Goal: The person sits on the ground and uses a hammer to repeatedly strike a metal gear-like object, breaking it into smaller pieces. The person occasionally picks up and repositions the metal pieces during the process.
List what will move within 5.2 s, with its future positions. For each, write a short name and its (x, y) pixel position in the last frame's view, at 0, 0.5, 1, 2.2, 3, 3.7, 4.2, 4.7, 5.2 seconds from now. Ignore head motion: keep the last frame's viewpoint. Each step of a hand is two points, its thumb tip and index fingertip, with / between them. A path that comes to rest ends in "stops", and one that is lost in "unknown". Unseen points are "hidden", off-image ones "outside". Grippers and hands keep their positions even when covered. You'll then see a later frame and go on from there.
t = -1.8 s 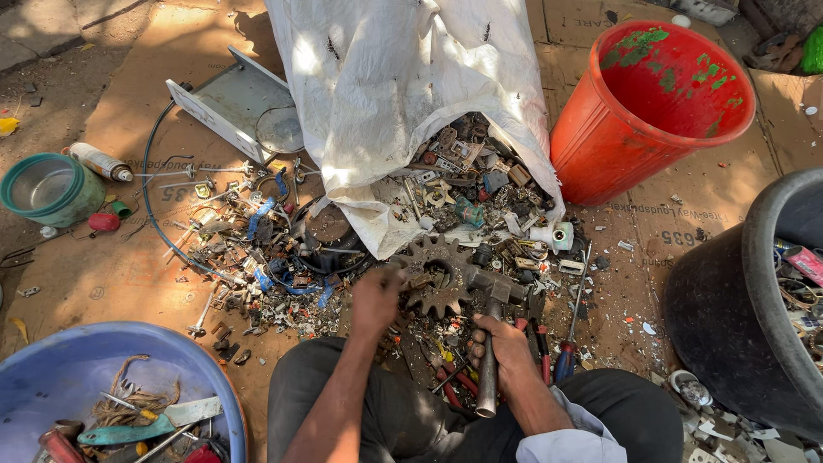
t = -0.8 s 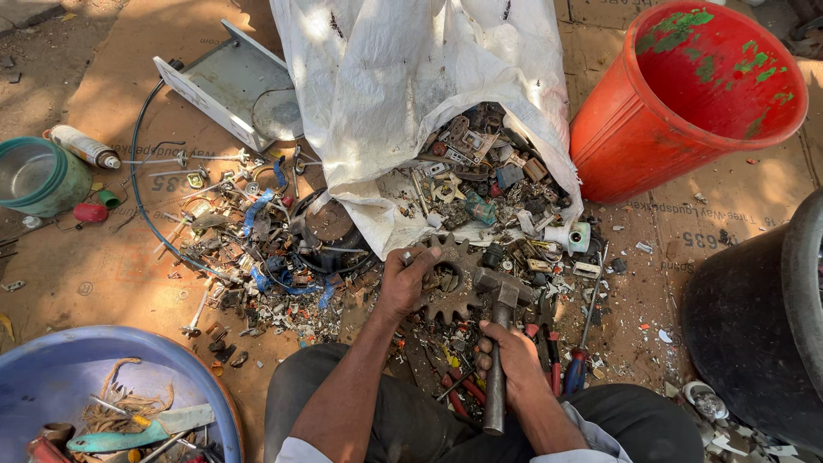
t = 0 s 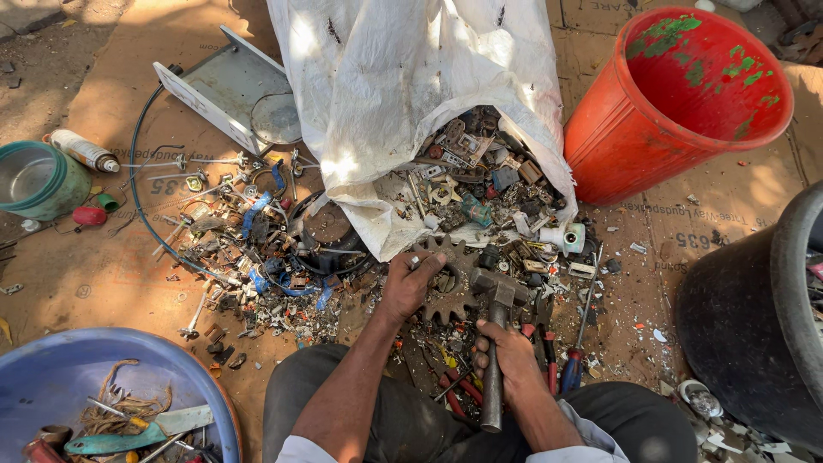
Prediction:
metal hammer: (496, 334) (527, 312) (471, 286) (516, 323) (491, 336) (478, 332) stops
small transformer with copper coil: (435, 275) (438, 274) hidden (426, 277) (422, 289) (425, 274) (417, 274) stops
left hand: (441, 256)/(431, 281) (443, 261)/(432, 284) (440, 265)/(450, 264) (430, 275)/(428, 271) (429, 297)/(424, 286) (432, 253)/(424, 278) (415, 245)/(412, 268) (411, 294)/(410, 284) (406, 245)/(407, 267)
right hand: (481, 323)/(484, 324) (513, 345)/(535, 306) (472, 322)/(495, 265) (503, 329)/(501, 330) (477, 334)/(481, 335) (464, 333)/(467, 329) (460, 336)/(464, 332) (463, 335)/(465, 329) (466, 335)/(476, 320)

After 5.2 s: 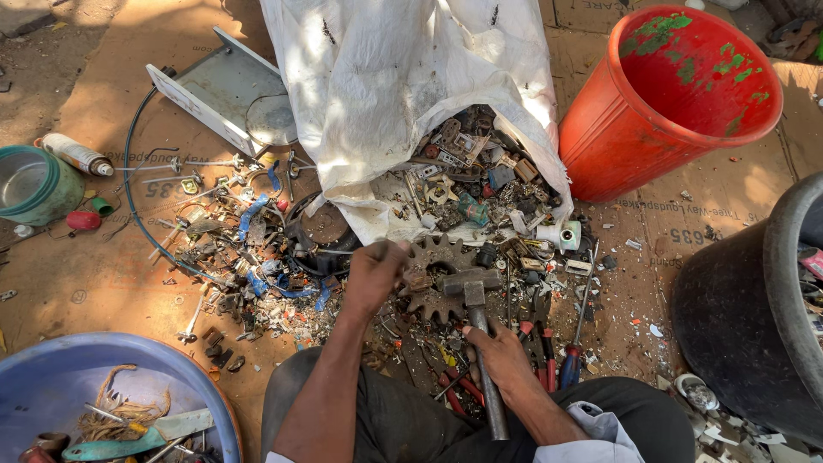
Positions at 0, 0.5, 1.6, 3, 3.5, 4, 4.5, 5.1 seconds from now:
metal hammer: (480, 329) (479, 327) (481, 326) (495, 307) (470, 309) (460, 297) (503, 318) (466, 345)
small transformer with copper coil: (415, 279) (425, 270) (432, 271) (438, 279) (433, 274) (428, 268) (422, 263) (433, 271)
left hand: (405, 245)/(406, 267) (432, 246)/(425, 272) (436, 255)/(427, 282) (446, 264)/(455, 267) (432, 281)/(451, 262) (435, 276)/(455, 276) (420, 237)/(419, 266) (433, 250)/(435, 273)
right hand: (467, 334)/(475, 318) (465, 329)/(469, 324) (466, 331)/(473, 321) (475, 336)/(493, 309) (481, 329)/(496, 309) (472, 329)/(495, 301) (485, 326)/(491, 324) (453, 344)/(458, 343)

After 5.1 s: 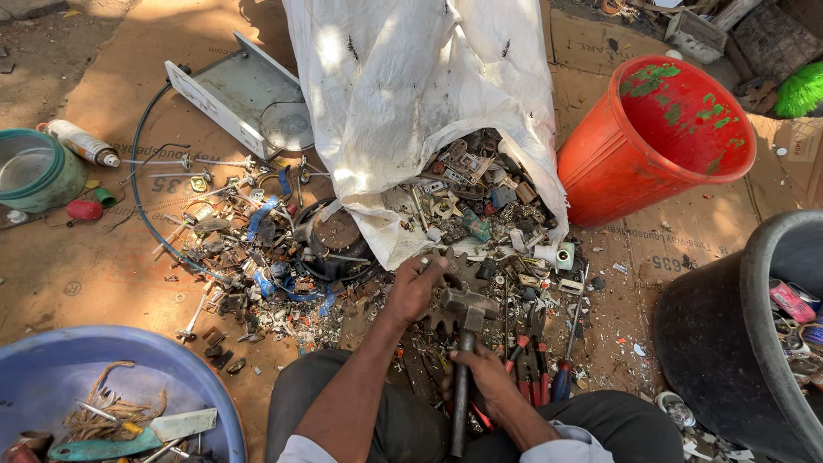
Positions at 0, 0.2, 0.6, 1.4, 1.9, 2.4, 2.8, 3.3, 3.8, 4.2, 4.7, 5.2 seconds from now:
metal hammer: (465, 354) (478, 355) (521, 348) (523, 327) (595, 358) (671, 381) (534, 333) (546, 333) (560, 333) (508, 316) (491, 316) (457, 377)
small transformer with copper coil: (441, 280) (445, 291) (454, 303) (454, 296) (453, 302) (457, 300) (455, 297) (455, 293) (455, 293) (443, 280) (430, 267) (431, 299)
left hand: (443, 261)/(442, 283) (447, 273)/(441, 294) (455, 281)/(446, 294) (458, 288)/(448, 293) (456, 283)/(448, 297) (459, 283)/(451, 294) (462, 287)/(450, 294) (457, 289)/(451, 285) (449, 278)/(448, 282) (454, 273)/(453, 264) (425, 257)/(435, 262) (382, 249)/(392, 276)
right hand: (454, 352)/(458, 352) (466, 344)/(467, 347) (509, 370)/(526, 332) (513, 345)/(536, 315) (518, 370)/(548, 334) (522, 357)/(543, 325) (503, 357)/(522, 329) (513, 362)/(537, 331) (532, 367)/(569, 329) (505, 348)/(523, 332) (482, 335)/(484, 336) (441, 399)/(454, 400)

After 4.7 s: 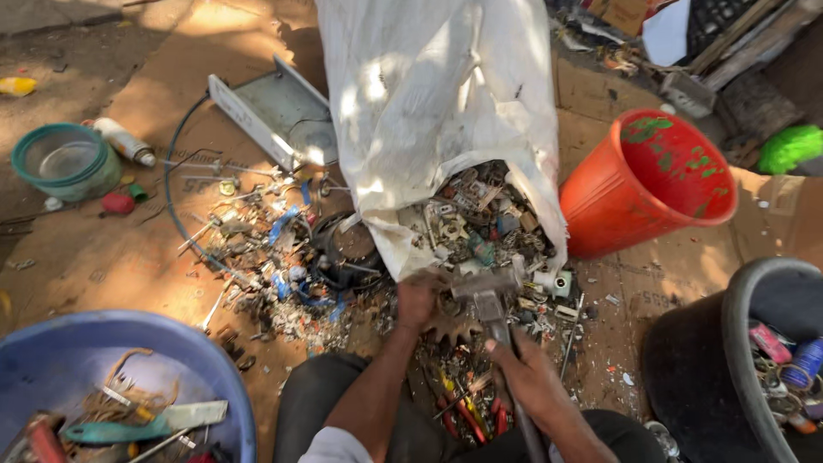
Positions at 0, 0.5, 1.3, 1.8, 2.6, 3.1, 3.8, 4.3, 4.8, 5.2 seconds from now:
metal hammer: (499, 334) (460, 397) (463, 422) stops
small transformer with copper coil: (440, 286) (442, 314) (499, 372) (481, 367) (402, 308) (451, 313) (442, 294) (429, 299) stops
left hand: (436, 276)/(445, 281) (399, 264)/(407, 289) (419, 309)/(415, 315) (481, 379)/(486, 351) (392, 299)/(401, 300) (438, 318)/(443, 314) (374, 269)/(379, 266) (387, 277)/(390, 276) (416, 285)/(436, 297) (368, 271)/(381, 276)
right hand: (490, 351)/(491, 354) (442, 417)/(454, 420) (515, 352)/(492, 363) (494, 349)/(472, 360) (400, 328)/(409, 285) (444, 334)/(457, 301) (440, 289)/(444, 270) (431, 304)/(428, 281) (433, 302)/(442, 279) (429, 300)/(437, 279)

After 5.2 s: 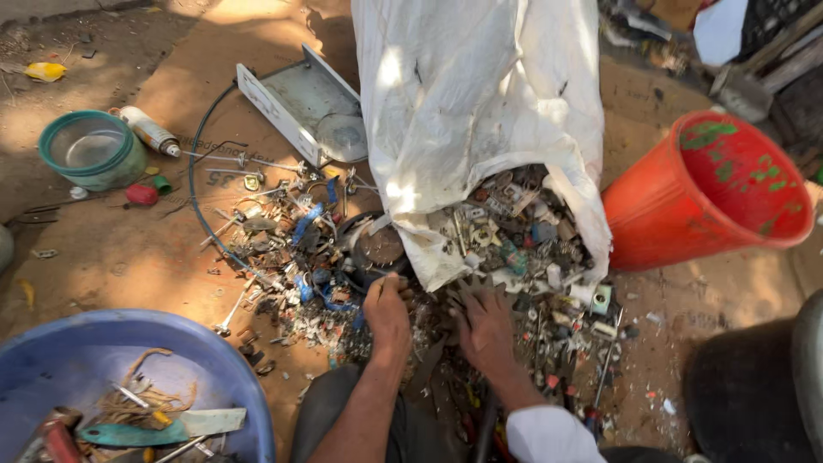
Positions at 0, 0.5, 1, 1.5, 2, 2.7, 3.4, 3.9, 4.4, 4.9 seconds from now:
small transformer with copper coil: (457, 306) (456, 310) (452, 313) (445, 330) (438, 310) (449, 315) (436, 312) (435, 312) (452, 328) (440, 312)
thin metal core plates: (390, 284) (390, 284) (390, 283) (390, 282) hidden hidden hidden hidden (402, 281) (430, 298)
left hand: (390, 271)/(404, 277) (458, 299)/(459, 291) (450, 289)/(433, 283) (413, 273)/(401, 278) (433, 284)/(412, 282) (448, 298)/(448, 296) (430, 289)/(431, 287) (426, 288)/(422, 296) (399, 275)/(398, 283) (430, 288)/(434, 290)
right hand: (454, 305)/(463, 284) (456, 318)/(468, 288) (461, 308)/(455, 304) (437, 327)/(442, 312) (443, 308)/(442, 297) (460, 313)/(458, 304) (448, 315)/(451, 307) (445, 309)/(449, 301) (457, 332)/(463, 331) (450, 319)/(454, 318)

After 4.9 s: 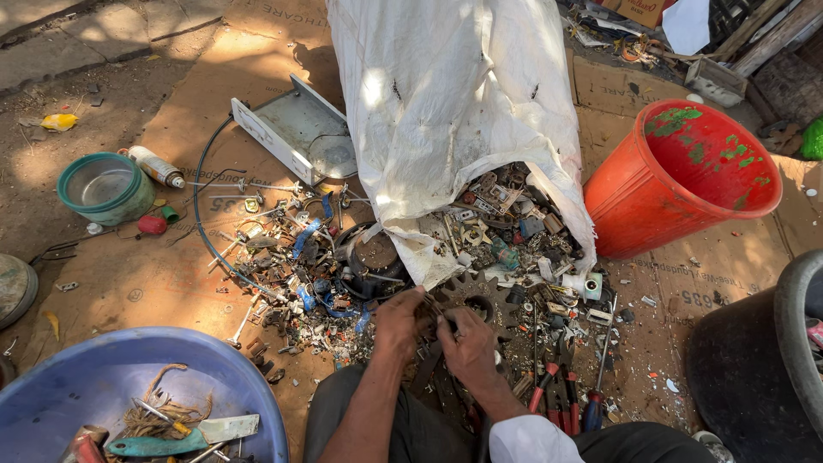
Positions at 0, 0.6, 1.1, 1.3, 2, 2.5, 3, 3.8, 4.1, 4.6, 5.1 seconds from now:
small transformer with copper coil: (432, 313) (427, 307) (430, 310) (428, 307) (428, 309) (432, 298) (441, 304) (443, 303) (448, 304) (462, 319) outside
thin metal core plates: (422, 300) hidden hidden hidden hidden hidden hidden hidden (406, 296) (396, 296) (386, 296)
left hand: (420, 290)/(426, 292) (417, 290)/(427, 290) (415, 288)/(418, 291) (412, 284)/(412, 287) (411, 286)/(423, 295) (417, 286)/(419, 282) (438, 300)/(438, 289) (430, 302)/(440, 292) (415, 291)/(411, 283) (456, 319)/(460, 304) (390, 293)/(386, 288)
right hand: (441, 318)/(446, 317) (434, 309)/(436, 301) (447, 308)/(448, 299) (440, 317)/(443, 305) (443, 309)/(442, 306) (445, 311)/(448, 298) (448, 302)/(448, 300) (456, 304)/(447, 300) (458, 308)/(453, 301) (468, 330)/(475, 303) outside/(763, 460)

